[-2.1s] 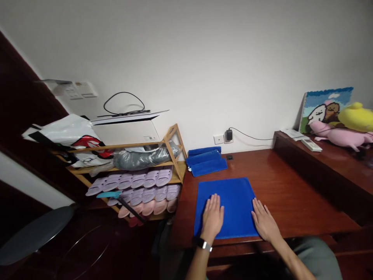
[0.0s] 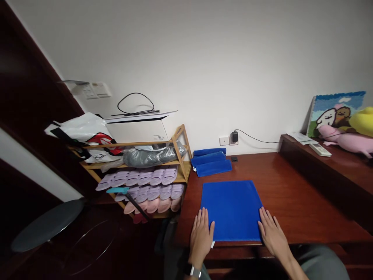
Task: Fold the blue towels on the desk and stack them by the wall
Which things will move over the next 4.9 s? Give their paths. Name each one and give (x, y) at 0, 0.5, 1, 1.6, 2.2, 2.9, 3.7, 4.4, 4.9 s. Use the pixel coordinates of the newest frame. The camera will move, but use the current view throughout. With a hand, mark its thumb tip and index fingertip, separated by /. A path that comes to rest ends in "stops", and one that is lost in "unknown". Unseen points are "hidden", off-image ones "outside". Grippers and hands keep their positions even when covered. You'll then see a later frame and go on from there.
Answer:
left hand: (212, 222)/(207, 208) (213, 221)/(209, 206) (246, 220)/(242, 205) (210, 222)/(206, 208) (250, 205)/(246, 194) (211, 207)/(206, 196) (212, 196)/(210, 187) (212, 196)/(209, 187) (249, 197)/(247, 187)
right hand: (259, 224)/(259, 211) (260, 228)/(260, 214) (261, 228)/(261, 214) (254, 208)/(255, 199) (254, 208)/(255, 198) (251, 197)/(252, 189) (251, 198)/(253, 189) (248, 191)/(249, 184) (249, 193)/(249, 185)

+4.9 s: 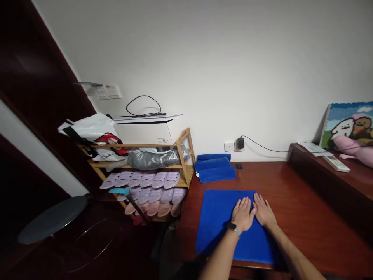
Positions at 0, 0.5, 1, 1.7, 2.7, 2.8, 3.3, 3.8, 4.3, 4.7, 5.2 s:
blue towel with white tag: (231, 220) (231, 220) (231, 220) (231, 220) (241, 210) (250, 207) (271, 187) (272, 176) stops
blue towel with white tag: (217, 174) (217, 174) (217, 174) (217, 174) (217, 174) (217, 174) (217, 174) (217, 174) (217, 175) (221, 196) (233, 217)
left hand: (254, 209)/(252, 198) (211, 201)/(209, 192) (236, 200)/(235, 189) (211, 195)/(208, 188) (196, 194)/(196, 190) (196, 194)/(195, 190) (196, 194)/(195, 190) (196, 195)/(195, 190) (196, 196)/(195, 192) (193, 195)/(196, 190) (202, 230)/(204, 215)
right hand: (254, 204)/(254, 195) (253, 201)/(254, 193) (252, 199)/(253, 191) (251, 198)/(253, 191) (242, 217)/(245, 204) (250, 214)/(253, 201) (274, 192)/(276, 184) (275, 181)/(277, 175) (219, 183)/(219, 177) (219, 214)/(219, 203) (233, 232)/(232, 223)

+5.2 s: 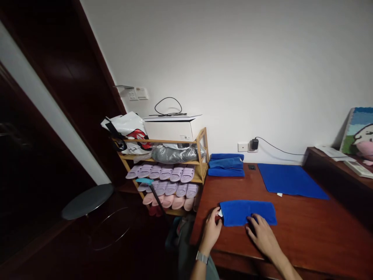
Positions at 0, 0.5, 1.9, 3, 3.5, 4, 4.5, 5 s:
blue towel with white tag: (248, 212) (248, 211) (258, 191) (288, 194) (265, 244) (277, 229) (271, 194) (263, 214)
left hand: (218, 221)/(220, 207) (241, 217)/(241, 217) (268, 154)/(253, 160) (204, 132)/(195, 132) (176, 171)/(174, 169) (198, 170)/(194, 169) (196, 193)/(195, 192) (198, 230)/(202, 227)
right hand: (248, 226)/(247, 218) (256, 203)/(252, 199) (265, 226)/(275, 219) outside/(372, 201) outside unknown

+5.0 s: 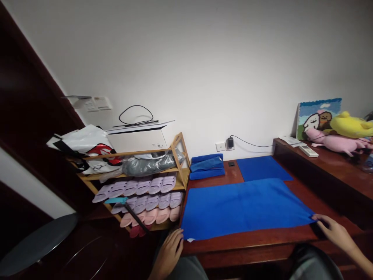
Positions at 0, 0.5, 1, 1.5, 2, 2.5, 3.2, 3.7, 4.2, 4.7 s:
blue towel with white tag: (242, 207) (246, 215) stops
left hand: (181, 240)/(185, 236) (179, 250)/(185, 243) (191, 234)/(194, 221) (195, 208)/(197, 199) (198, 202)/(196, 193) stops
right hand: (316, 221)/(313, 219) (327, 234)/(325, 233) (295, 221)/(291, 211) (253, 202)/(250, 195) (237, 196)/(237, 188) (280, 189)/(282, 184) (256, 183)/(260, 178) (260, 184)/(262, 178) (280, 192)/(281, 185) (226, 195)/(226, 187)

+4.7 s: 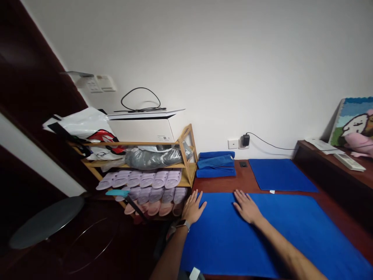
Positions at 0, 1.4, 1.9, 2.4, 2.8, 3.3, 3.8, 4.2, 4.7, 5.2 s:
right hand: (237, 202)/(237, 191) (240, 207)/(240, 196) (308, 204)/(311, 196) (305, 201)/(307, 195) (245, 212)/(245, 199) (298, 219)/(297, 207) (280, 220)/(278, 207) (265, 234)/(259, 216) (322, 236)/(316, 217) (243, 207)/(241, 197)

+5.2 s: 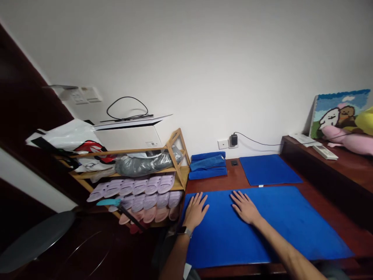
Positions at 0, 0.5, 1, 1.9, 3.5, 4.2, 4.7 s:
blue towel with white tag: (254, 224) (254, 224) (254, 224) (254, 224) (252, 221) (239, 227) (205, 232)
left hand: (207, 205)/(206, 195) (201, 204)/(198, 194) (194, 201)/(194, 193) (196, 203)/(194, 194) (344, 261)/(343, 253) (250, 242)/(247, 227) (176, 262)/(178, 257)
right hand: (232, 204)/(231, 195) (290, 195)/(291, 186) (288, 194)/(289, 186) (268, 198)/(266, 189) unknown

